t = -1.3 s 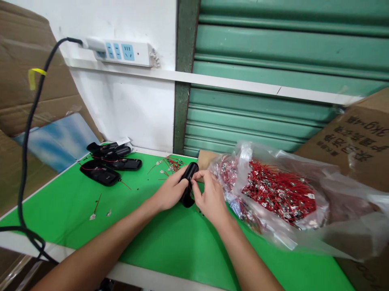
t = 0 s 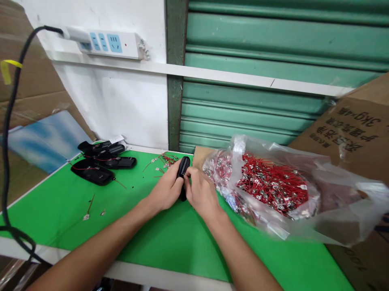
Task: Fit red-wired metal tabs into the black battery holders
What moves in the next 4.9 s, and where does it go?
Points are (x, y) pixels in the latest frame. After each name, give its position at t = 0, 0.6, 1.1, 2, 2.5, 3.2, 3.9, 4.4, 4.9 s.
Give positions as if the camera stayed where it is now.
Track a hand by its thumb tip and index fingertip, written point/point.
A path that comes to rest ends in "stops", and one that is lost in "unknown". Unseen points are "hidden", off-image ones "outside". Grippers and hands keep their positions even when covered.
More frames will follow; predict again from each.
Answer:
black battery holder: (183, 175) (187, 175) (188, 177) (187, 178) (187, 177) (184, 177) (158, 151) (162, 160) (171, 169)
red-wired metal tab: hidden hidden hidden hidden hidden hidden hidden (188, 173) (198, 173)
left hand: (181, 177)/(187, 161) (185, 177)/(189, 158) (187, 174)/(191, 159) (187, 174)/(192, 160) (186, 174)/(192, 162) (184, 173)/(192, 162) (159, 149)/(159, 143) (161, 157)/(169, 159) (176, 165)/(176, 171)
right hand: (188, 176)/(183, 175) (196, 169)/(202, 157) (190, 177)/(193, 155) (188, 178)/(192, 157) (187, 178)/(192, 158) (188, 176)/(192, 154) (178, 181)/(176, 176) (192, 173)/(189, 175) (196, 170)/(192, 172)

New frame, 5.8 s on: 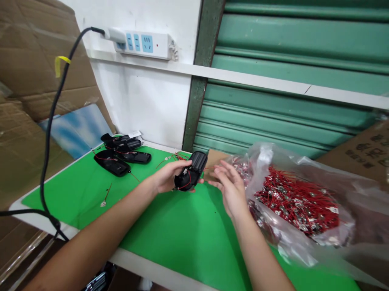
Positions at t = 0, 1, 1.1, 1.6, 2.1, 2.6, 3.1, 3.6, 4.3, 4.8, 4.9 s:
black battery holder: (191, 171) (194, 179) stops
red-wired metal tab: (210, 181) (205, 184) (205, 185) (205, 187) (205, 190) (202, 192) (203, 189) (203, 189) (201, 189) hidden hidden
left hand: (195, 162)/(203, 170) (203, 174)/(200, 180) (204, 174)/(199, 180) (200, 177)/(199, 179) (199, 177)/(200, 177) (196, 178)/(201, 175) (197, 176)/(198, 175) (197, 177)/(200, 174) (195, 176)/(198, 172) (200, 177)/(201, 169) (201, 177)/(201, 168)
right hand: (216, 169)/(218, 161) (206, 176)/(201, 178) (205, 176)/(201, 179) (203, 179)/(201, 179) (203, 178)/(201, 179) (204, 179)/(200, 180) (204, 177)/(202, 178) (203, 179)/(200, 179) (202, 179)/(198, 179) (203, 179)/(207, 159) (203, 179)/(207, 159)

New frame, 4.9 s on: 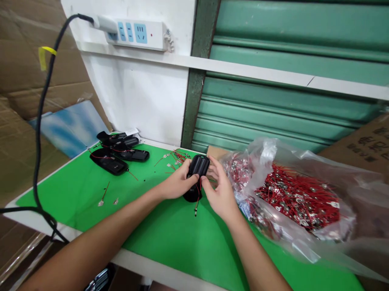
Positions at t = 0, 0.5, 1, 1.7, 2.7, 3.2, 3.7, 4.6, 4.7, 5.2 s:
black battery holder: (135, 154) (135, 154) (135, 154) (135, 154) (135, 154) (135, 154) (137, 155) (140, 155) (148, 142) (203, 168)
right hand: (202, 176)/(206, 156) (202, 176)/(207, 156) (202, 177)/(207, 156) (204, 173)/(206, 155) (211, 167)/(214, 155) (197, 172)/(198, 163) (192, 173)/(196, 162) (194, 173)/(195, 161) (193, 174)/(195, 161) (213, 165)/(214, 159)

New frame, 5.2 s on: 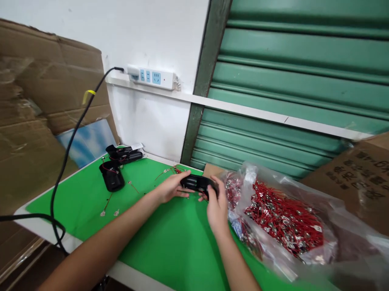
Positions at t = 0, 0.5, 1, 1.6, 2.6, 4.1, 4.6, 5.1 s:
black battery holder: (199, 184) (197, 177) (201, 189) (197, 197) (193, 193) (194, 191) (197, 191) (197, 193)
left hand: (193, 169)/(194, 178) (193, 174)/(200, 177) (190, 189)/(201, 181) (195, 197)/(202, 194) (193, 193)/(203, 181) (192, 195)/(199, 176) (194, 192)/(203, 175) (196, 192)/(204, 177)
right hand: (207, 183)/(209, 176) (214, 180)/(205, 181) (209, 187)/(208, 182) (205, 184)/(208, 186) (199, 193)/(204, 177) (198, 194)/(197, 183) (199, 192)/(207, 172) (197, 194)/(205, 175)

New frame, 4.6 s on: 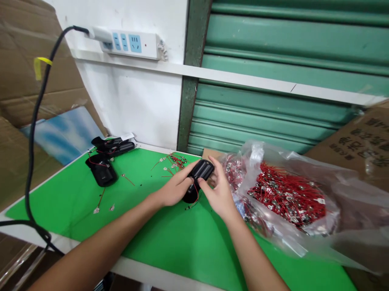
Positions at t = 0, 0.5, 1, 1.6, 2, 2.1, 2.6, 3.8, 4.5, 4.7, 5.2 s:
black battery holder: (198, 178) (198, 180) (200, 178) (199, 179) (198, 180) (197, 180) (166, 150) (180, 162) (190, 178) stops
red-wired metal tab: hidden hidden hidden hidden hidden hidden hidden (201, 180) (196, 179) (195, 180) (193, 182)
left hand: (194, 178)/(202, 161) (197, 178)/(205, 163) (197, 177)/(206, 164) (196, 178)/(205, 164) (198, 178)/(205, 162) (200, 179)/(205, 162) (166, 147)/(169, 142) (177, 150)/(185, 156) (191, 159)/(198, 178) stops
right hand: (200, 178)/(207, 157) (198, 180)/(204, 160) (197, 179)/(205, 160) (198, 179)/(205, 159) (200, 178)/(204, 157) (200, 177)/(205, 157) (199, 177)/(197, 174) (205, 177)/(204, 182) (200, 173)/(200, 172) (199, 175)/(197, 174) (197, 178)/(192, 179)

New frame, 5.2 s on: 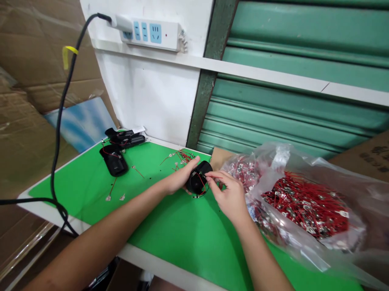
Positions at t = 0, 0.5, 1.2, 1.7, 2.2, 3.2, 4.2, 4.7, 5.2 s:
left hand: (202, 155)/(210, 177) (201, 159)/(204, 178) (208, 176)/(209, 165) (209, 176)/(207, 165) (204, 171)/(206, 164) unknown
right hand: (208, 176)/(203, 177) (207, 178)/(201, 177) (207, 176)/(212, 159) (208, 175)/(213, 159) (208, 172)/(213, 158) (209, 172)/(213, 163) (195, 177)/(204, 162) stops

